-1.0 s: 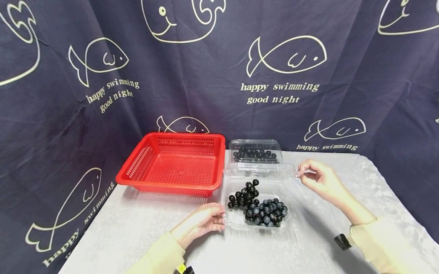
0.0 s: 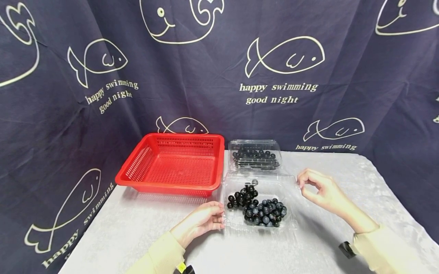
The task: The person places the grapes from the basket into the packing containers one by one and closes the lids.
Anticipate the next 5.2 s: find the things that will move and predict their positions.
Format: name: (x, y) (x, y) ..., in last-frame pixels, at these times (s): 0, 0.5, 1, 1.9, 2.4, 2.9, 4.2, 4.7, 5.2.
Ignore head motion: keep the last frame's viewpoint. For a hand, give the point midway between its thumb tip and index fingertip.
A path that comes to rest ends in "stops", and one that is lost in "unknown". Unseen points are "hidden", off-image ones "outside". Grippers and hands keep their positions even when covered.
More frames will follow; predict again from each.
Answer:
right hand: (307, 190) (307, 196) (308, 202) (307, 208) (307, 211) (307, 213) (307, 208) (306, 200) (307, 202)

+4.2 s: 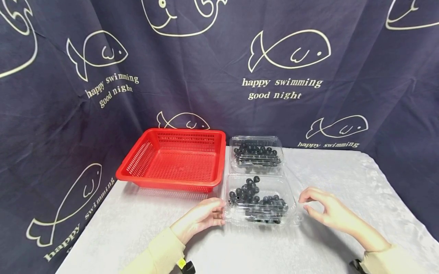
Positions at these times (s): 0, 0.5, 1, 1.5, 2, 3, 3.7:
left hand: (228, 205) (229, 207) (229, 206) (230, 206) (229, 207) (231, 215) (231, 217)
right hand: (309, 207) (308, 199) (309, 201) (303, 208) (299, 216) (300, 224) (299, 224)

